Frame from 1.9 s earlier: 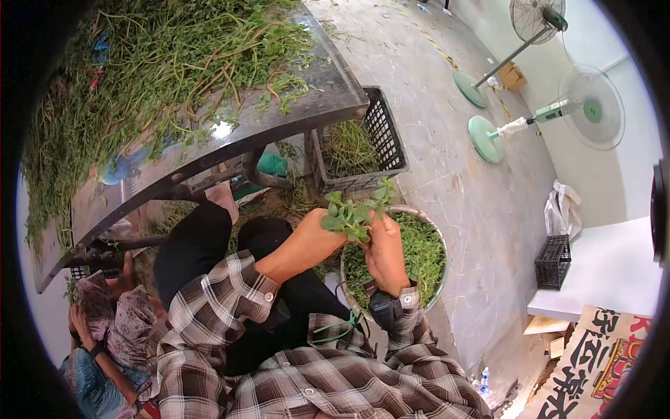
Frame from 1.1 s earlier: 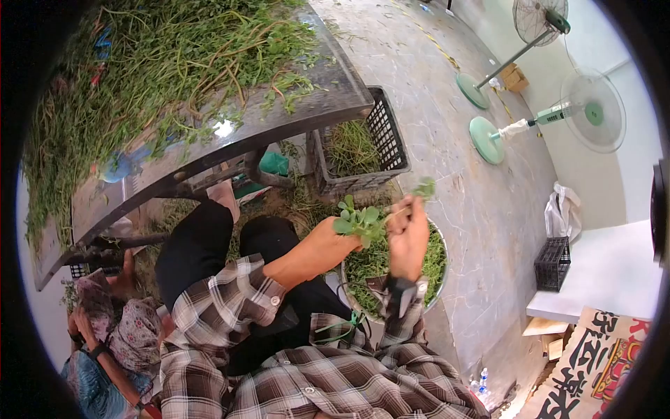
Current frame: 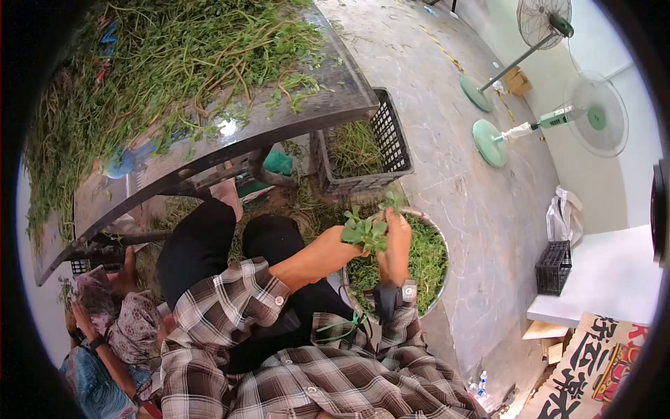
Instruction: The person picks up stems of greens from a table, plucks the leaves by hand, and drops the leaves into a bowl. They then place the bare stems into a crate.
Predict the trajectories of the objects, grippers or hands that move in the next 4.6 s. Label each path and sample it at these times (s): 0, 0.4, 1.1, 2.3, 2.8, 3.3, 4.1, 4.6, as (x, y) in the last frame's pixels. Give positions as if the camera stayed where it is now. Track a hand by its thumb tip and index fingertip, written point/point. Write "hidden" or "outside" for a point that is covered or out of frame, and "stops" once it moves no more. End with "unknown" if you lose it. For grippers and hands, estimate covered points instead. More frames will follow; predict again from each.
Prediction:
leafy green sprig: (363, 231) (349, 219) (360, 224) hidden hidden hidden hidden hidden
long branched stem of greens: hidden hidden hidden hidden (196, 108) (175, 24) (156, 86) (159, 86)
left hand: (370, 245)/(372, 250) (362, 233)/(365, 235) (367, 234)/(370, 239) (139, 109)/(138, 93) (116, 124)/(116, 110) (123, 118)/(128, 103) (151, 106)/(167, 96) (137, 111)/(153, 102)
right hand: (390, 206)/(383, 216) (428, 246)/(429, 246) (420, 232)/(415, 230) (392, 129)/(383, 123) (202, 113)/(207, 101) (178, 40)/(183, 34) (189, 85)/(199, 56) (213, 47)/(227, 43)

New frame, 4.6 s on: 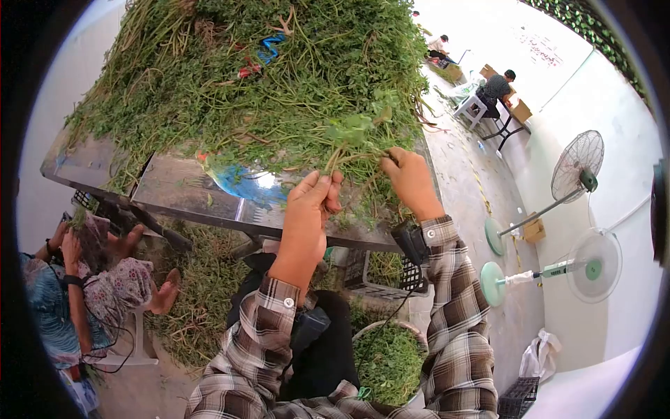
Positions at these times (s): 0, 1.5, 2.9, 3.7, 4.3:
long branched stem of greens: (335, 159) (302, 149) (349, 168) (373, 188) (393, 195)
left hand: (325, 174)/(339, 177) (288, 166)/(304, 167) (346, 182)/(352, 176) (364, 191)/(364, 207) (379, 206)/(376, 220)
right hand: (383, 159)/(389, 160) (400, 136)/(402, 139) (351, 176)/(351, 161) (376, 173)/(381, 183) (429, 150)/(435, 158)

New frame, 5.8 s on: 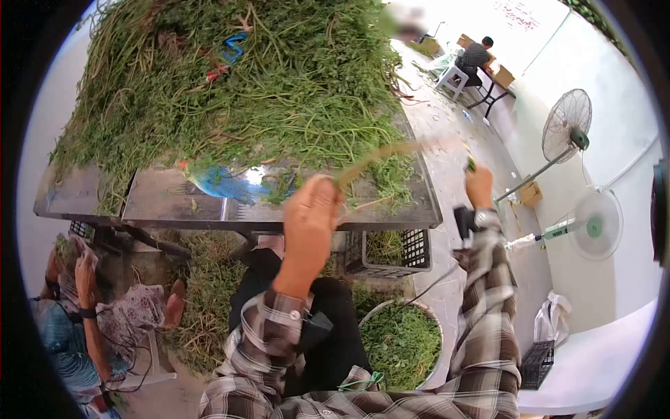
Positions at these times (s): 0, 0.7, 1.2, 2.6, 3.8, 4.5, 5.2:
long branched stem of greens: (345, 176) (315, 164) (325, 167) (321, 173) (310, 173) (334, 174) (308, 176)
left hand: (329, 179)/(340, 196) (304, 170)/(318, 178) (312, 175)/(326, 183) (329, 177)/(332, 166) (317, 172)/(326, 168) (344, 189)/(351, 187) (312, 175)/(323, 174)
right hand: (465, 168)/(467, 169) (434, 319)/(433, 315) (373, 215)/(360, 217) (379, 206)/(372, 209) (424, 175)/(421, 178) (352, 182)/(352, 174) (368, 202)/(357, 205)

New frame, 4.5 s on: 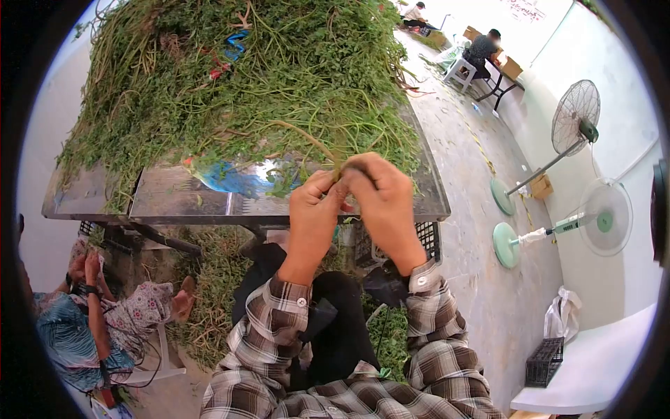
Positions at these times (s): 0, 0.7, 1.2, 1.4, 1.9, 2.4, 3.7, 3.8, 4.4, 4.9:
long branched stem of greens: (335, 166) (310, 168) (316, 179) (321, 178) (300, 171) (320, 174) (347, 185) (349, 183) (338, 180) (342, 184)
left hand: (346, 180)/(353, 179) (313, 167)/(324, 166) (332, 166)/(336, 172) (345, 175)/(348, 180) (313, 163)/(322, 174) (329, 169)/(336, 186) (361, 183)/(371, 198) (362, 183)/(372, 193) (346, 176)/(359, 183) (346, 180)/(357, 192)
right hand: (353, 173)/(354, 165) (372, 194)/(362, 198) (355, 206)/(353, 202) (353, 216)/(349, 209) (416, 179)/(411, 182) (376, 176)/(366, 174) (445, 316)/(445, 311) (444, 310)/(444, 304) (374, 245)/(365, 237) (357, 249)/(364, 247)

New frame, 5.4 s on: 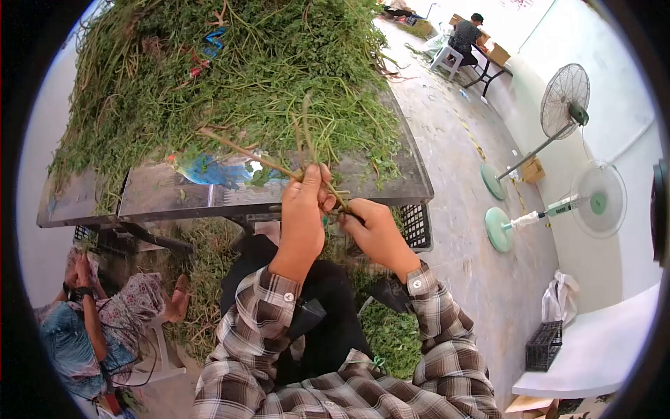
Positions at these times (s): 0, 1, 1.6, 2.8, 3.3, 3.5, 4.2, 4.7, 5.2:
long branched stem of greens: (311, 171) (283, 165) (288, 167) (287, 161) (344, 186) (330, 186) (348, 190) stops
left hand: (310, 164)/(326, 174) (278, 157)/(298, 158) (283, 161)/(300, 167) (287, 157)/(304, 168) (355, 184)/(359, 204) (346, 184)/(351, 206) (361, 190)/(370, 200) stops
right hand: (346, 220)/(350, 213) (327, 215)/(327, 198) (330, 211)/(330, 210) (334, 220)/(332, 212) (373, 212)/(371, 214) (399, 215)/(396, 219) (410, 296)/(409, 302) (403, 309)/(402, 314) (383, 304)/(384, 295)

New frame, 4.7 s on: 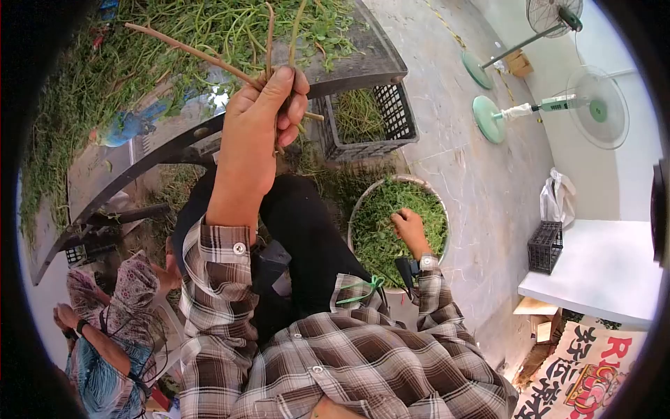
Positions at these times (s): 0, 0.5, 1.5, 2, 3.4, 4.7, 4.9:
long branched stem of greens: (272, 75) (267, 78) (377, 138) (408, 136) hidden hidden hidden
left hand: (287, 71)/(305, 83) (280, 70)/(300, 88) (361, 165)/(352, 163) (368, 165)/(358, 149) (300, 89)/(301, 83) (261, 78)/(264, 70) (202, 67)/(206, 56)
right hand: (393, 214)/(394, 220) (370, 212)/(370, 201) (366, 150)/(362, 144) (421, 127)/(413, 125) outside outside outside

